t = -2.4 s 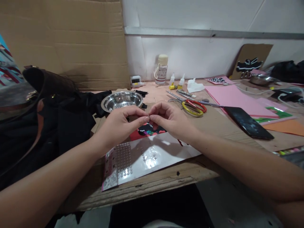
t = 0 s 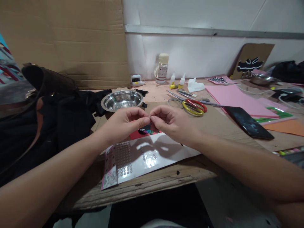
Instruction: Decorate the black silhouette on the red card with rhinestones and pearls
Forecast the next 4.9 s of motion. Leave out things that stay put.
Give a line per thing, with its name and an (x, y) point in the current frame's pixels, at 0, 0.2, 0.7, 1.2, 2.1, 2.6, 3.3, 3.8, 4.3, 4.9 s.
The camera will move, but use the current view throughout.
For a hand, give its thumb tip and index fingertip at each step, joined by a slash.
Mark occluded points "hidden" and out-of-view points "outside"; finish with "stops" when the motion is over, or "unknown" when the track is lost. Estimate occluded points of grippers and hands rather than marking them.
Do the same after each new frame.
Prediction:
right hand: (150, 118)/(150, 122) (151, 119)/(150, 122) (151, 120)/(148, 120) (150, 119)/(149, 122) (153, 119)/(147, 122) (150, 118)/(148, 122) (152, 123)/(149, 127) (150, 124)/(148, 124) (151, 124)/(150, 125) (152, 124)/(150, 128)

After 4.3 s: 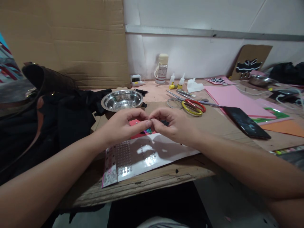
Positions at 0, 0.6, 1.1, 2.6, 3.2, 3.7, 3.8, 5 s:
left hand: (152, 123)/(149, 126) (149, 124)/(148, 128) (149, 123)/(148, 128) (145, 115)/(145, 122) (150, 117)/(147, 125) (150, 121)/(148, 125) (151, 123)/(147, 127) (144, 146)/(143, 142)
right hand: (150, 123)/(149, 125) (152, 123)/(150, 127) (149, 122)/(148, 125) (152, 110)/(146, 117) (150, 118)/(151, 107) (151, 120)/(151, 110) (151, 120)/(150, 110) (156, 155)/(158, 161)

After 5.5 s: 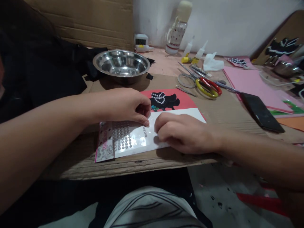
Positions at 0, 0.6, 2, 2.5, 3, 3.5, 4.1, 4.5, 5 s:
left hand: (147, 123)/(145, 118) (147, 123)/(144, 119) (148, 122)/(145, 118) (149, 123)/(144, 118) (148, 122)/(144, 117) (150, 121)/(144, 118) (149, 122)/(144, 118) (149, 122)/(145, 118) (117, 68)/(120, 65)
right hand: (165, 132)/(163, 141) (161, 128)/(160, 135) (160, 132)/(160, 140) (166, 128)/(164, 132) (157, 129)/(154, 123) (156, 130)/(152, 127) (155, 128)/(152, 127) (157, 114)/(157, 108) (162, 105)/(162, 102)

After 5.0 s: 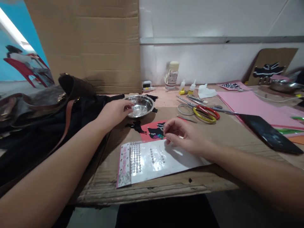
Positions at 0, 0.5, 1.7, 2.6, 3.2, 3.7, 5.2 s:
tiny silver rhinestone piece: hidden hidden hidden (156, 117) (159, 120) (162, 118) (161, 122)
left hand: (131, 110)/(133, 106) (138, 119)/(140, 116) (141, 114)/(140, 115) (159, 120)/(162, 114) (161, 120)/(161, 111) (149, 111)/(149, 106) (161, 121)/(160, 128)
right hand: (165, 136)/(165, 134) (166, 138)/(161, 135) (166, 139)/(159, 136) (158, 118)/(156, 117) (164, 120)/(159, 122) (163, 118)/(164, 118) (161, 123)/(163, 122)

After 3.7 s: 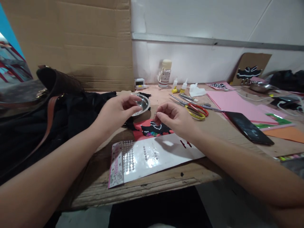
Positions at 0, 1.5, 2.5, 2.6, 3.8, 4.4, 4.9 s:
tiny silver rhinestone piece: (155, 115) (154, 119) (154, 120) (155, 120) (154, 122) (155, 119) (154, 119)
left hand: (142, 108)/(142, 103) (154, 118)/(153, 125) (125, 106)/(129, 106) (128, 105)/(130, 106) (158, 125)/(155, 127) (155, 124)/(156, 124) (155, 122)/(156, 124)
right hand: (156, 115)/(158, 115) (154, 120)/(156, 118) (155, 121)/(156, 120) (154, 120)/(156, 120) (154, 122)/(154, 122) (154, 118)/(156, 119) (155, 115)/(155, 118)

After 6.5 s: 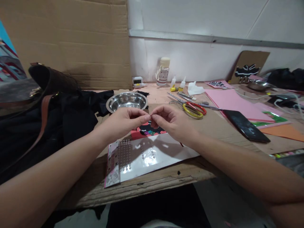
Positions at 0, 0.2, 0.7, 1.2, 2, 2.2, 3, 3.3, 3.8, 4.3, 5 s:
right hand: (150, 115)/(151, 117) (151, 115)/(151, 117) (151, 115)/(151, 118) (151, 117)/(150, 117) (150, 120)/(149, 120) (151, 119)/(149, 119) (151, 118)/(151, 119) (152, 120)/(152, 121) (154, 121)/(152, 121) (151, 120)/(148, 120) (153, 119)/(149, 120)

